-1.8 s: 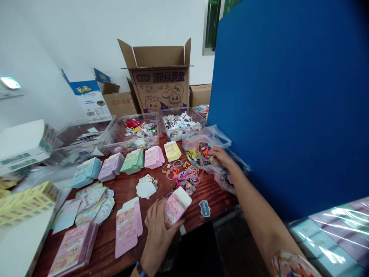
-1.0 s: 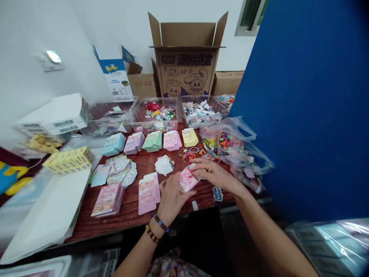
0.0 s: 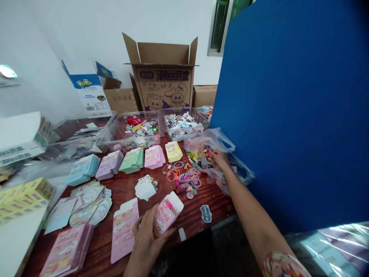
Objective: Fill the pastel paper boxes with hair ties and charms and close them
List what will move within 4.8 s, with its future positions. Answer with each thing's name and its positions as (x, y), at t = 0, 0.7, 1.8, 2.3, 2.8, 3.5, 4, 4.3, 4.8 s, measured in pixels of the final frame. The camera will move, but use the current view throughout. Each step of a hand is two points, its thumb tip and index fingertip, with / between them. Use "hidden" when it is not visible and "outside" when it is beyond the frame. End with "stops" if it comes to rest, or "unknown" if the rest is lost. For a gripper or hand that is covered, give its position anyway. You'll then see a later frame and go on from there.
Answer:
pink paper box: (166, 215) (167, 213) (146, 229) (141, 271) outside outside outside outside outside
bright pink charm: (170, 205) hidden (147, 217) hidden hidden hidden hidden hidden hidden
left hand: (169, 226)/(160, 206) (174, 229)/(159, 208) (163, 236)/(139, 218) (136, 270)/(138, 236) (134, 272)/(136, 247) outside/(126, 253) (131, 276)/(134, 241) outside/(139, 252) outside/(141, 250)
right hand: (211, 154)/(209, 156) (197, 170)/(197, 171) (153, 238)/(155, 213) (153, 248)/(147, 238) (148, 243)/(145, 230) (138, 253)/(136, 253) (145, 259)/(135, 246) (145, 268)/(139, 259) (148, 263)/(148, 252)

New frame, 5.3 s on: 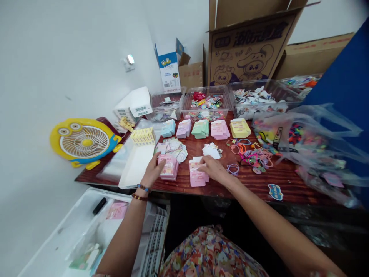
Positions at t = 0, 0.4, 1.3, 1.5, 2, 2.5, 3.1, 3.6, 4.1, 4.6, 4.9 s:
pink paper box: (187, 177) (168, 164) stops
pink paper box: (198, 172) (199, 172) (211, 190) (221, 199) (232, 213) (239, 224) (239, 223) (228, 225) (226, 223) (231, 218) (233, 221)
right hand: (200, 170)/(201, 166) (195, 174)/(197, 161) (203, 176)/(210, 173) (211, 187)/(222, 187) (218, 197)/(222, 190) (226, 196)/(226, 201) (228, 190)/(229, 196) (223, 197)/(215, 195) (223, 197)/(212, 197) (223, 200)/(216, 193) (225, 201)/(219, 196)

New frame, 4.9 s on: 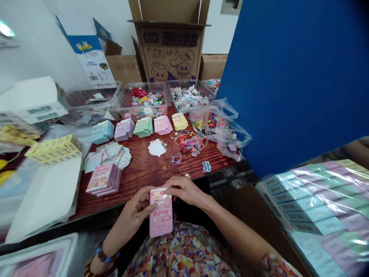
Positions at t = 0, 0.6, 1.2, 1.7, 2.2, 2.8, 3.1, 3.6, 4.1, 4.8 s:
pink paper box: (161, 210) (143, 191) (137, 188) (135, 188) (137, 191) (136, 190) (137, 190) (133, 184) (144, 176) (140, 174)
white scalloped paper card: hidden hidden hidden hidden hidden (122, 156) (123, 157) (133, 155) (143, 169) hidden
left hand: (157, 202)/(156, 190) (154, 194)/(138, 178) (146, 194)/(131, 182) (143, 196)/(129, 183) (144, 201)/(128, 186) (144, 200)/(128, 185) (144, 200)/(128, 186) (141, 192)/(125, 182) (148, 186)/(133, 170) (145, 182)/(131, 170)
right hand: (164, 192)/(161, 191) (150, 182)/(153, 187) (161, 155)/(160, 148) (160, 149)/(160, 150) (130, 158)/(130, 158) (129, 161)/(129, 159) (123, 167)/(125, 161) (134, 150)/(139, 150) (143, 162)/(142, 165) (164, 155)/(166, 156)

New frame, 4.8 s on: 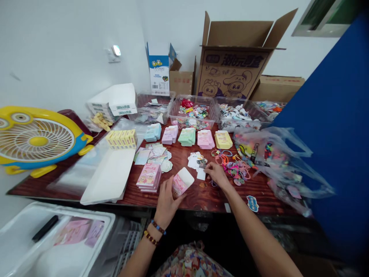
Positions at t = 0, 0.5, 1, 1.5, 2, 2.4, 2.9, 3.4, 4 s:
pink paper box: (182, 183) (190, 184) (197, 183) (204, 187) (202, 183) stops
left hand: (184, 193)/(175, 175) (189, 194)/(185, 177) (195, 193)/(191, 175) (197, 196)/(199, 178) (201, 192)/(198, 175) (198, 191)/(191, 175) (198, 192)/(192, 175) stops
right hand: (204, 170)/(206, 171) (199, 174)/(198, 176) (218, 182)/(217, 181) (213, 181)/(212, 183) (212, 174)/(206, 173) (224, 150)/(219, 148) (225, 151)/(223, 151) (228, 161)/(228, 159) (225, 157)/(226, 164)

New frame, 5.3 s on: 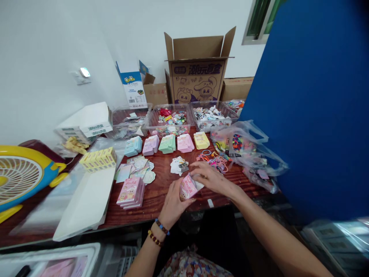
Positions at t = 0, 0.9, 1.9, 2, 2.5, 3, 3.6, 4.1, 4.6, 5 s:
pink paper box: (189, 187) (176, 190) (196, 182) (198, 181) (192, 182) (191, 191) (191, 206) (190, 210) (189, 216) (185, 215)
small blue charm: hidden hidden (227, 149) (216, 158) hidden hidden hidden hidden hidden hidden
left hand: (194, 198)/(185, 178) (181, 197)/(170, 185) unknown
right hand: (194, 178)/(190, 179) (239, 142)/(238, 145) (226, 150)/(225, 153) (215, 160)/(214, 163) (198, 179)/(198, 187) (194, 186)/(191, 183) (193, 196)/(194, 196) (194, 192)/(189, 190) (191, 197)/(183, 195) (191, 202)/(179, 198)

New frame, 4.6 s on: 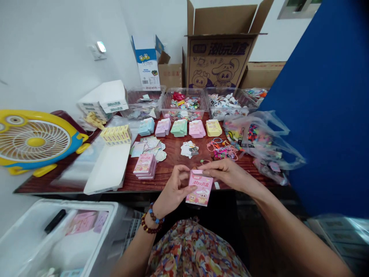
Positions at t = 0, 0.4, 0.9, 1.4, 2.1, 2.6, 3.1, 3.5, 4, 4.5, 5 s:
pink paper box: (199, 189) (196, 188) (190, 190) (140, 158) stops
pink paper box: hidden hidden hidden hidden (196, 126) (196, 127) (202, 119) (182, 163) (188, 187) (198, 187) (198, 191)
left hand: (197, 187)/(189, 174) (194, 185)/(188, 169) (189, 186)/(188, 175) (148, 166)/(136, 151) (143, 159)/(124, 148) (168, 171)/(162, 161) (176, 172)/(173, 164) (173, 154)/(194, 157) (190, 178)/(195, 176) (195, 182)/(195, 168) (196, 188)/(195, 173)
right hand: (203, 174)/(195, 172) (202, 178)/(191, 173) (195, 180)/(190, 177) (171, 159)/(169, 158) (204, 133)/(205, 125) (196, 133)/(199, 134) (206, 122)/(201, 120) (193, 178)/(183, 173) (190, 176)/(195, 176) (201, 178)/(198, 179) (202, 176)/(200, 181)

